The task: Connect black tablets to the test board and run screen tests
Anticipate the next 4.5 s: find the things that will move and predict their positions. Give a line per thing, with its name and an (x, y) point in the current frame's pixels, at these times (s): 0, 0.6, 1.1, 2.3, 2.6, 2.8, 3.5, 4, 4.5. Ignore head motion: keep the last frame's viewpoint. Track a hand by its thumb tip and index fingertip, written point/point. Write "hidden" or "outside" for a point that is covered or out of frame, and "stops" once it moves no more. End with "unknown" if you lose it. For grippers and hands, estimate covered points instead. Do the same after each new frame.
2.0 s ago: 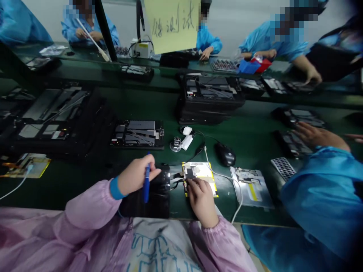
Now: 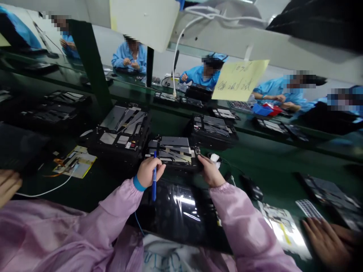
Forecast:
black tablet: (177, 213) (177, 213) (170, 203) (174, 208) (170, 207) (169, 207) (175, 211) (178, 212) (173, 214)
blue pen: (154, 177) (160, 170) (142, 191) (142, 185) (143, 184) (146, 183) (149, 187) (147, 186) (144, 190)
left hand: (164, 165)/(159, 170) (171, 166)/(166, 166) (153, 182)/(147, 180) (154, 177)/(149, 179) (152, 176)/(148, 179) (151, 177)/(147, 179) (150, 180)/(147, 180) stops
right hand: (199, 155)/(195, 154) (230, 213)/(225, 207) (228, 214)/(224, 204) (230, 205)/(231, 195) (185, 230)/(179, 223) (184, 215)/(184, 203) (163, 235)/(161, 218) (165, 237)/(163, 218) (160, 180)/(157, 175)

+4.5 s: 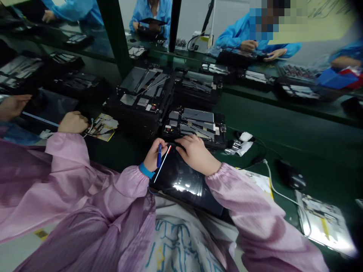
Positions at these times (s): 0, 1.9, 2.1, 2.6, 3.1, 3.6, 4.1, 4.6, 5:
black tablet: (187, 181) (196, 178) (197, 178) (198, 179) (199, 179) (197, 176) stops
blue pen: (159, 156) (157, 150) (158, 149) (159, 152) (160, 152) (156, 149) stops
left hand: (168, 147)/(164, 148) (172, 147)/(165, 145) (172, 146)/(165, 144) (173, 147)/(166, 146) (172, 147)/(166, 146) (171, 142)/(165, 144) stops
right hand: (177, 148)/(174, 143) (231, 245)/(228, 233) (195, 267)/(176, 233) unknown

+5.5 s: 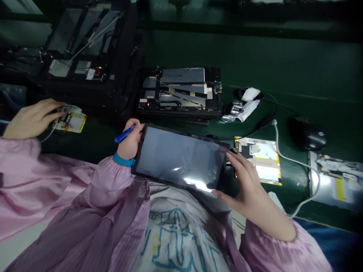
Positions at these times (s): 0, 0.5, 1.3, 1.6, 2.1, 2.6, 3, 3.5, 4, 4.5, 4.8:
blue pen: (125, 134) (126, 134) (128, 135) (125, 134) (123, 133) (131, 132) (135, 133) (133, 133) (126, 137) stops
white USB cable: (301, 164) (301, 164) (301, 164) (301, 164) (290, 126) (297, 162) (294, 165) (289, 166) (282, 166) stops
left hand: (141, 122)/(138, 126) (142, 121)/(138, 127) (141, 122)/(138, 127) (142, 122)/(137, 125) (145, 125)/(137, 121) (153, 121)/(144, 120) (155, 121)/(145, 121) (151, 123)/(139, 122) (145, 124)/(134, 125) stops
right hand: (213, 187)/(227, 154) (214, 189)/(227, 156) (186, 189)/(176, 179) (216, 172)/(218, 154) (284, 131)/(272, 129) (242, 166)/(231, 174) (238, 166)/(232, 177) (230, 168)/(229, 179) (230, 175)/(231, 172) (228, 179)/(224, 173) (231, 179)/(225, 173)

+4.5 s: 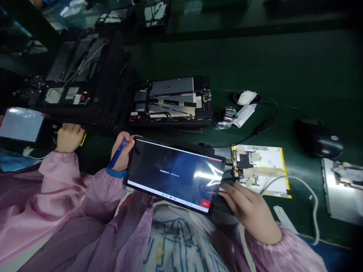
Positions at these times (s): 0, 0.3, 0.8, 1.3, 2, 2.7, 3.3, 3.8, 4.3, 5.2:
black tablet: (174, 175) (173, 175) (170, 170) (170, 170) (169, 165) (170, 166) (173, 171) (171, 173) stops
white USB cable: (286, 177) (289, 175) (290, 171) (300, 165) stops
black adapter cable: (263, 126) (263, 126) (263, 126) (260, 124) (260, 127) (257, 129) (252, 136) (248, 139) (262, 128) (262, 128)
left hand: (136, 141)/(127, 141) (135, 140)/(127, 140) (134, 140)/(126, 140) (134, 140)/(125, 139) (141, 137)/(129, 136) (142, 137)/(130, 136) (135, 139)/(127, 140) (134, 141)/(127, 141) stops
right hand: (222, 193)/(218, 187) (224, 193)/(218, 186) (230, 194)/(228, 182) (217, 143)/(206, 145) (232, 182)/(225, 179) (225, 181)/(223, 183) (219, 185)/(218, 184) (219, 188)/(218, 183) (250, 165)/(284, 137) (186, 208)/(189, 199)

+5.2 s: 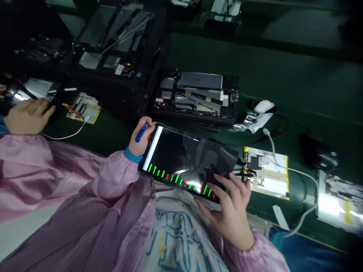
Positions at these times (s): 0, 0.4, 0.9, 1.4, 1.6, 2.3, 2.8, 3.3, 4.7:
black tablet: (189, 163) (189, 162) (193, 159) (197, 155) (196, 156) (196, 157) (196, 158) (196, 158) (186, 157)
right hand: (200, 196)/(207, 187) (197, 195)/(195, 184) (255, 160)/(268, 147) (248, 158)/(254, 150) (247, 158)/(248, 154) (246, 158)/(247, 155) (246, 158)/(245, 155) (246, 157)/(246, 156) (262, 160)/(271, 148)

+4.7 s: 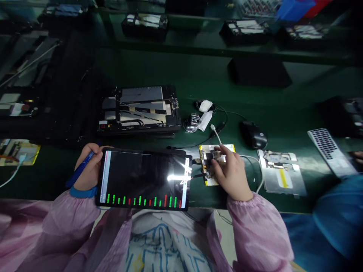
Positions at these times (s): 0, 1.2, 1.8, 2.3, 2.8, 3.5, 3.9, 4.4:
black tablet: (145, 180) (146, 179) (148, 181) (150, 180) (152, 190) (150, 171) (147, 172) (150, 169)
blue pen: (80, 169) (81, 168) (85, 170) (81, 180) (29, 250) (96, 204) (122, 186) (153, 183)
left hand: (105, 153)/(96, 153) (104, 153)/(96, 153) (104, 156)/(96, 156) (102, 161)/(91, 162) (78, 211)/(90, 207) unknown
right hand: (213, 161)/(217, 148) (208, 169)/(208, 169) (208, 169)/(209, 171) (195, 181)/(198, 181) (202, 195)/(191, 185) (161, 178)/(157, 159) (182, 178)/(178, 182) (190, 129)/(189, 133)

